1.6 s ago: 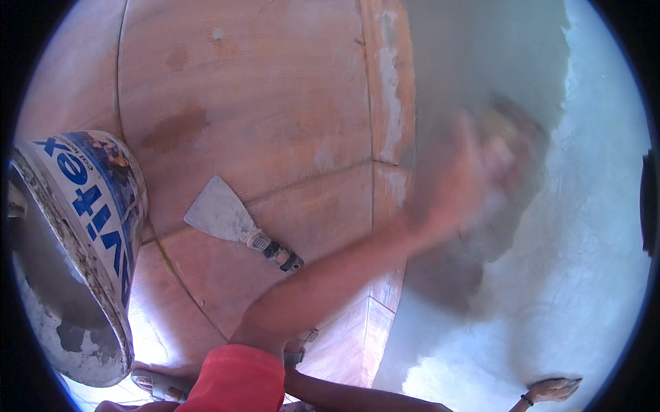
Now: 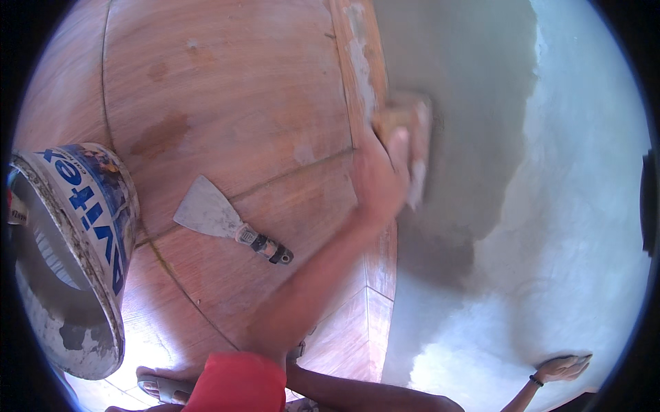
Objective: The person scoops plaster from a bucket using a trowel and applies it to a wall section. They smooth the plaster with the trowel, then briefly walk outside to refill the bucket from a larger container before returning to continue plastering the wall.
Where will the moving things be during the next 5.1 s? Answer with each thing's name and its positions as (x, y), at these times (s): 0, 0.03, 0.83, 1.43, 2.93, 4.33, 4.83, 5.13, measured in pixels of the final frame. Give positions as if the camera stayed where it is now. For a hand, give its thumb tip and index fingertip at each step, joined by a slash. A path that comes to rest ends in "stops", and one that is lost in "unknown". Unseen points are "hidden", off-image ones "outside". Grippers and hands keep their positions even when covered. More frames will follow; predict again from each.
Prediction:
wooden-handled plastering trowel: (409, 139) (397, 127) (400, 150) (513, 244) (466, 268) (385, 180) (389, 208) (390, 225)
left hand: (414, 143)/(386, 136) (394, 118)/(368, 116) (375, 115)/(396, 113) (508, 246)/(486, 221) (452, 267)/(442, 243) (377, 162)/(380, 155) (384, 195)/(370, 176) (386, 216)/(373, 196)

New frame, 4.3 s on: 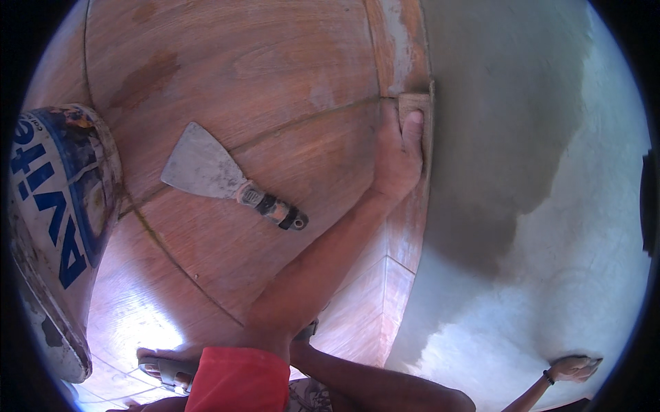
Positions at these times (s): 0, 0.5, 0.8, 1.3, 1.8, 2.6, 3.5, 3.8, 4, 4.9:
wooden-handled plastering trowel: (421, 134) (423, 167) (422, 189) (401, 203) (413, 146) (414, 227) (417, 170) (428, 178) (452, 178) (518, 239)
left hand: (413, 111)/(414, 105) (418, 152)/(402, 129) (417, 177)/(402, 154) (377, 181)/(394, 185) (397, 124)/(402, 114) (404, 217)/(399, 195) (410, 159)/(409, 150) (426, 171)/(414, 160) (454, 178)/(430, 165) (509, 242)/(491, 213)

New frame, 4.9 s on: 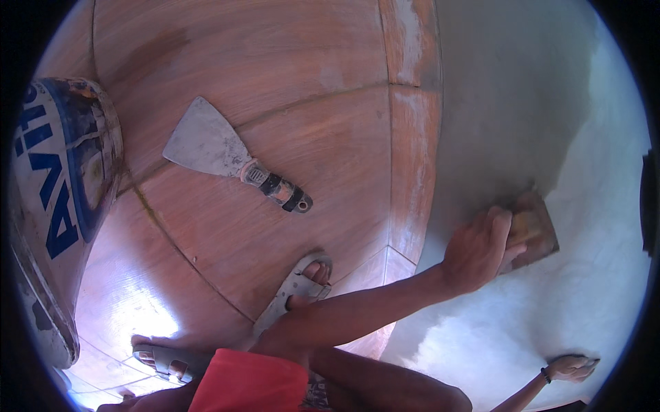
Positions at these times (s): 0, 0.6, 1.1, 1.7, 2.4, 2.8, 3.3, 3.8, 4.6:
wooden-handled plastering trowel: (525, 231) (540, 228) (564, 158) (448, 69) (462, 43) (579, 188) (533, 21) (465, 114) (543, 188)
left hand: (515, 234)/(499, 203) (535, 231)/(518, 201) (559, 177)/(537, 141) (445, 42)/(439, 43) (468, 28)/(435, 23) (570, 187)/(553, 153) (540, 19)/(498, 0) (444, 68)/(465, 85) (522, 203)/(525, 158)

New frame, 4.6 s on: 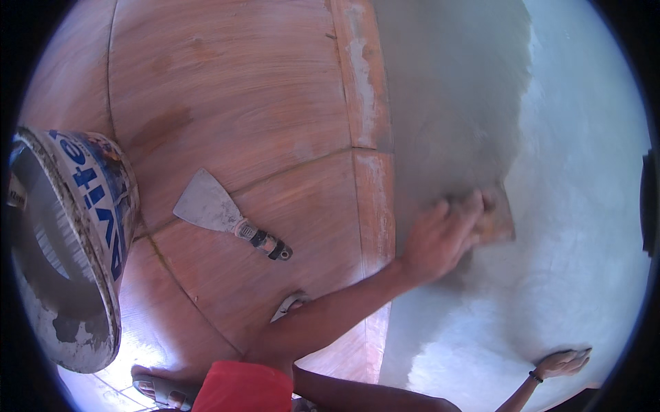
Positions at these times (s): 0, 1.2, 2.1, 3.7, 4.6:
wooden-handled plastering trowel: (487, 218) (485, 269) (420, 223) (381, 108) (389, 207)
left hand: (470, 234)/(468, 198) (474, 288)/(472, 249) (416, 231)/(398, 209) (360, 89)/(374, 92) (381, 205)/(376, 192)

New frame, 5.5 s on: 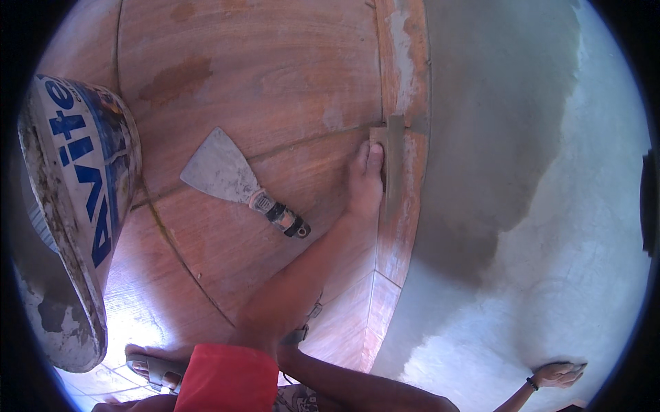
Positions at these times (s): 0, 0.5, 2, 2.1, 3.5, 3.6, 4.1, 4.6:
wooden-handled plastering trowel: (390, 160) (398, 163) (391, 157) (392, 157) (397, 155) (401, 151) (399, 172) (429, 128)
left hand: (375, 143)/(381, 140) (389, 152)/(392, 147) (382, 140)/(385, 133) (382, 138)/(385, 130) (387, 136)/(393, 131) (389, 134)/(394, 127) (377, 147)/(397, 146) (430, 126)/(427, 115)

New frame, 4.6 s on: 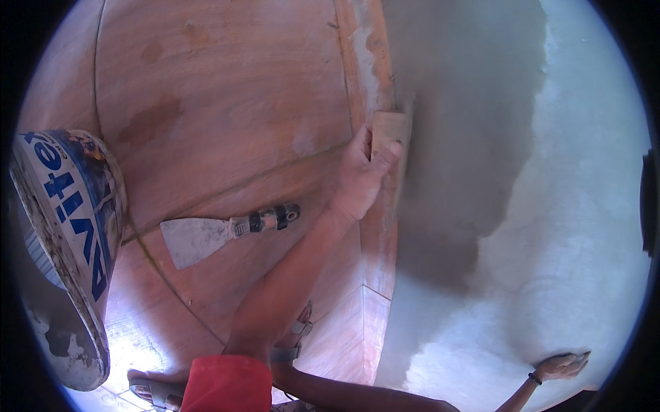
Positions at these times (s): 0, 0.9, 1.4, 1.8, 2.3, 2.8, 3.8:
wooden-handled plastering trowel: (396, 144) (434, 139) (456, 171) (501, 192) (526, 188) (455, 84) (426, 36)
left hand: (396, 143)/(394, 131) (439, 148)/(421, 134) (462, 186)/(447, 166) (489, 206)/(484, 172) (519, 207)/(512, 173) (457, 87)/(440, 72) (432, 27)/(408, 18)

